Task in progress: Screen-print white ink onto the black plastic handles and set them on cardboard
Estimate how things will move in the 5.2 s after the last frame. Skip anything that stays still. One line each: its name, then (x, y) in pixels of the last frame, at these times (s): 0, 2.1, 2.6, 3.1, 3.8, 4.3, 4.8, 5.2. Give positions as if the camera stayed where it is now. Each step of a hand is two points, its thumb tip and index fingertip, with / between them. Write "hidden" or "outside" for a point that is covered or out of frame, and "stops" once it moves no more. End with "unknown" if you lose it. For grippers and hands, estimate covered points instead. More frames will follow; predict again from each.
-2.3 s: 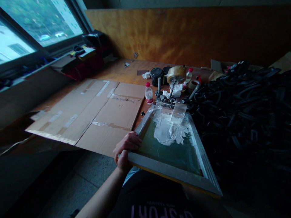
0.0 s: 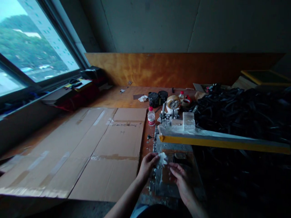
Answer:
green mesh printing screen frame: (207, 137) hidden hidden (274, 119) (205, 168) (201, 168) stops
large clear bottle with red cap: (181, 97) hidden (181, 100) (199, 86) (223, 135) (228, 144) (228, 142) (235, 140)

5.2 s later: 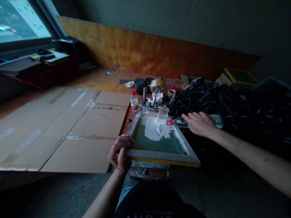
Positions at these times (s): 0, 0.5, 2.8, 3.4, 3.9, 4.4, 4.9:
green mesh printing screen frame: (158, 137) (159, 135) (162, 132) (155, 143) stops
large clear bottle with red cap: (195, 122) (195, 122) (167, 86) stops
small ink-covered squeegee: (162, 114) (162, 114) (162, 114) (159, 120) (158, 122) (163, 122) (166, 121)
left hand: (123, 148)/(130, 148) (123, 146)/(130, 145) (124, 136)/(129, 133) (125, 155)/(132, 154) (126, 156)/(133, 156) stops
right hand: (191, 125)/(183, 116) (191, 126)/(184, 116) (180, 79)/(178, 78) (164, 123)/(165, 121) (159, 124)/(158, 122) (165, 123)/(165, 122) (167, 123)/(169, 121)

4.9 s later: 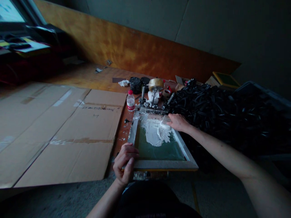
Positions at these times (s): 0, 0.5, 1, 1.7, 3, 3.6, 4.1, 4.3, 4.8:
small ink-covered squeegee: (165, 121) (162, 125) (162, 126) (171, 126) (157, 122) (157, 119) (149, 119) (157, 121) (161, 124)
right hand: (167, 123)/(169, 121) (164, 127)/(165, 124) (165, 128)/(165, 126) (174, 128)/(173, 127) (161, 124)/(161, 121) (159, 122)/(159, 119) (152, 122)/(151, 119) (160, 123)/(158, 121) (163, 125)/(162, 122)

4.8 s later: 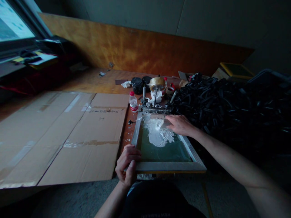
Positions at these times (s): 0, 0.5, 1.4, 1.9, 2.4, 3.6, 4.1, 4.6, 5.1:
small ink-covered squeegee: (163, 124) (161, 123) (173, 123) (168, 128) (160, 119) (154, 120) (158, 121) (160, 123) (162, 125)
right hand: (166, 125)/(164, 122) (167, 126)/(166, 123) (176, 123)/(174, 123) (173, 130)/(174, 129) (164, 121)/(163, 118) (158, 122)/(157, 119) (164, 124)/(163, 121) (164, 125)/(162, 121) (166, 126)/(165, 125)

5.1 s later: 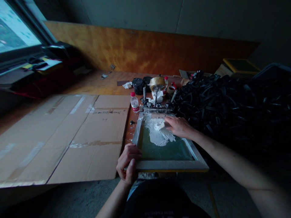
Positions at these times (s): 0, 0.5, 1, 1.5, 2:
small ink-covered squeegee: (162, 125) (167, 122) (159, 121) (165, 115) (160, 116)
right hand: (167, 126)/(166, 124) (171, 124)/(170, 123) (165, 124)/(163, 121) (169, 118)/(167, 114) (162, 120)/(162, 116)

